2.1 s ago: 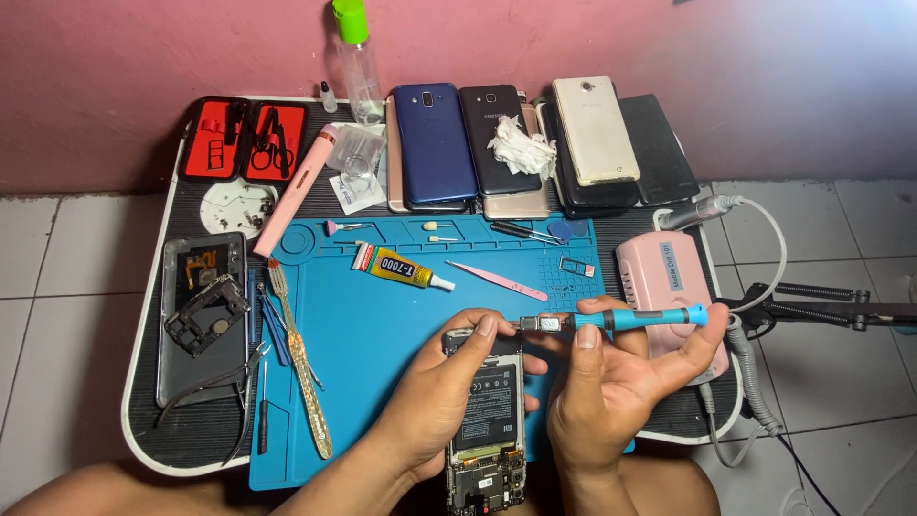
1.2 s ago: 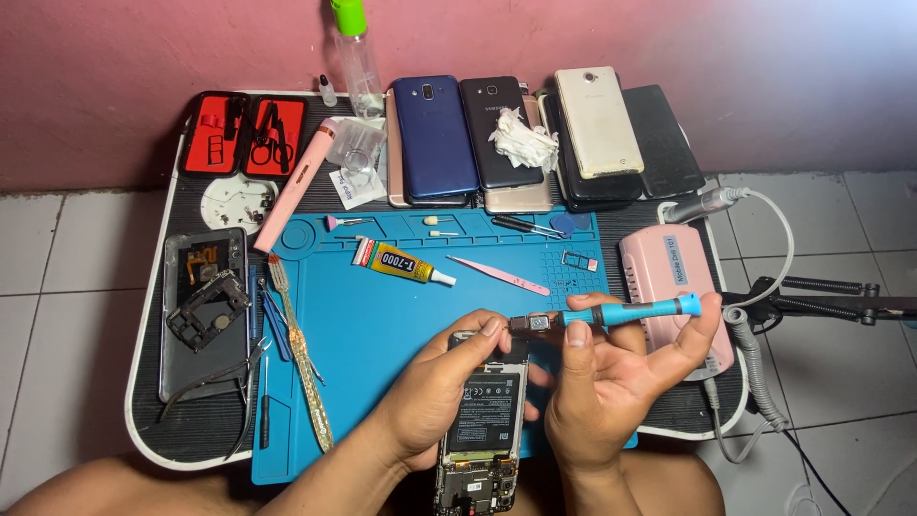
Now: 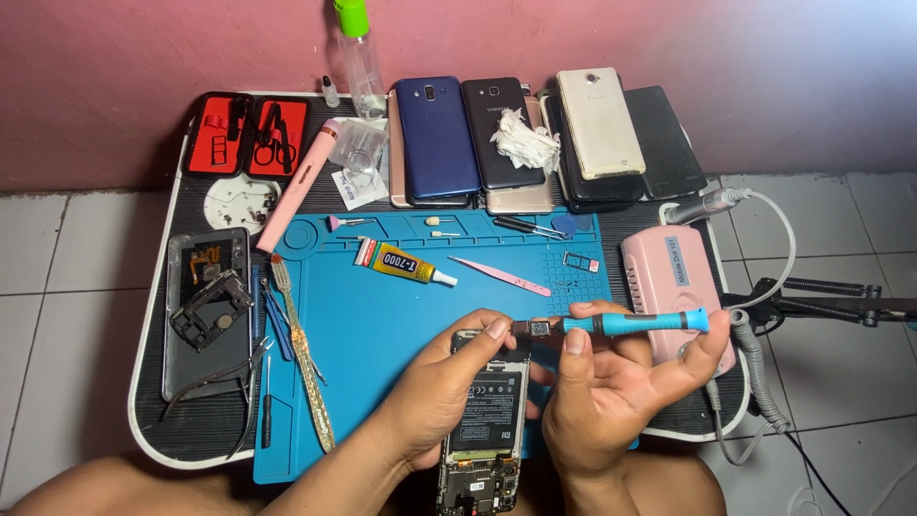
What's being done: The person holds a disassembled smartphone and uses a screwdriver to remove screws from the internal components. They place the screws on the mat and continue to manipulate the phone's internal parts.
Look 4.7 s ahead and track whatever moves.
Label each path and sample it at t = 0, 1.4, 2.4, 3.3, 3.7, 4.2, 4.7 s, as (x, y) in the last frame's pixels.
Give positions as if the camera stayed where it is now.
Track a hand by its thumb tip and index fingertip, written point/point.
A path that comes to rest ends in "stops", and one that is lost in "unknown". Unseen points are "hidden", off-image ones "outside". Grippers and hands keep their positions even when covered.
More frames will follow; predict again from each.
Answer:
blue precision screwdriver: (613, 324) (574, 350) (581, 369) (573, 358) (586, 345) (581, 350) (598, 329)
left hand: (504, 322)/(508, 346) (433, 302)/(525, 320) (433, 325)/(524, 321) (433, 320)/(519, 352) (432, 316)/(516, 344) (435, 318)/(517, 348) (441, 310)/(524, 343)
right hand: (582, 333)/(714, 321) (537, 352)/(657, 355) (581, 360)/(611, 368) (579, 380)/(614, 366) (575, 376)/(595, 341) (567, 375)/(592, 354) (582, 350)/(590, 323)

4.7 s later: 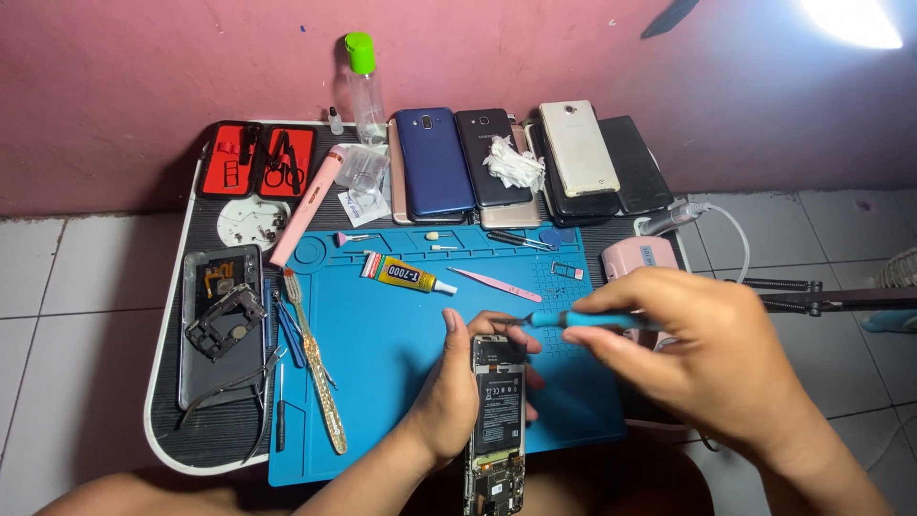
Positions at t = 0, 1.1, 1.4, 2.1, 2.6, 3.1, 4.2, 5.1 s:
blue precision screwdriver: (587, 320) (613, 306) (611, 306) (584, 334) (588, 334) (587, 335) (571, 358) (560, 355)
left hand: (448, 313)/(521, 342) (450, 299)/(499, 339) (465, 301)/(508, 337) (490, 309)/(506, 336) (499, 312)/(504, 337) (500, 315)/(505, 337) (430, 299)/(513, 343) (436, 305)/(519, 346)
right hand: (575, 338)/(580, 316) (596, 313)/(670, 287) (594, 313)/(662, 287) (575, 336)/(666, 312) (573, 336)/(664, 313) (575, 334)/(663, 312) (547, 368)/(653, 347) (545, 374)/(633, 331)

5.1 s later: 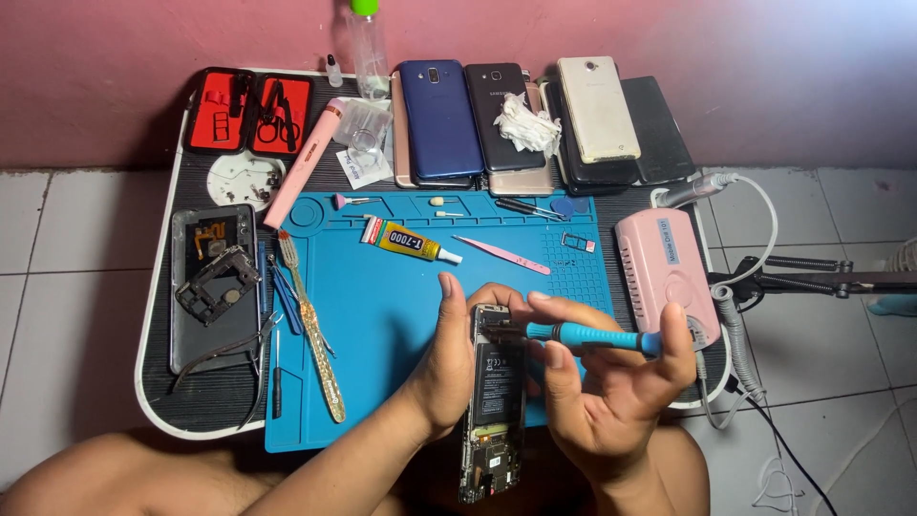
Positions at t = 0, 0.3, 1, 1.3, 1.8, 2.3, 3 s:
blue precision screwdriver: (576, 334) (571, 334) (557, 321) (546, 328) (559, 325) (550, 326) (530, 322)
right hand: (558, 353)/(661, 311) (567, 344)/(614, 338) (553, 342)/(586, 333) (548, 322)/(621, 345) (536, 354)/(582, 322) (538, 360)/(558, 311) (521, 337)/(563, 334)

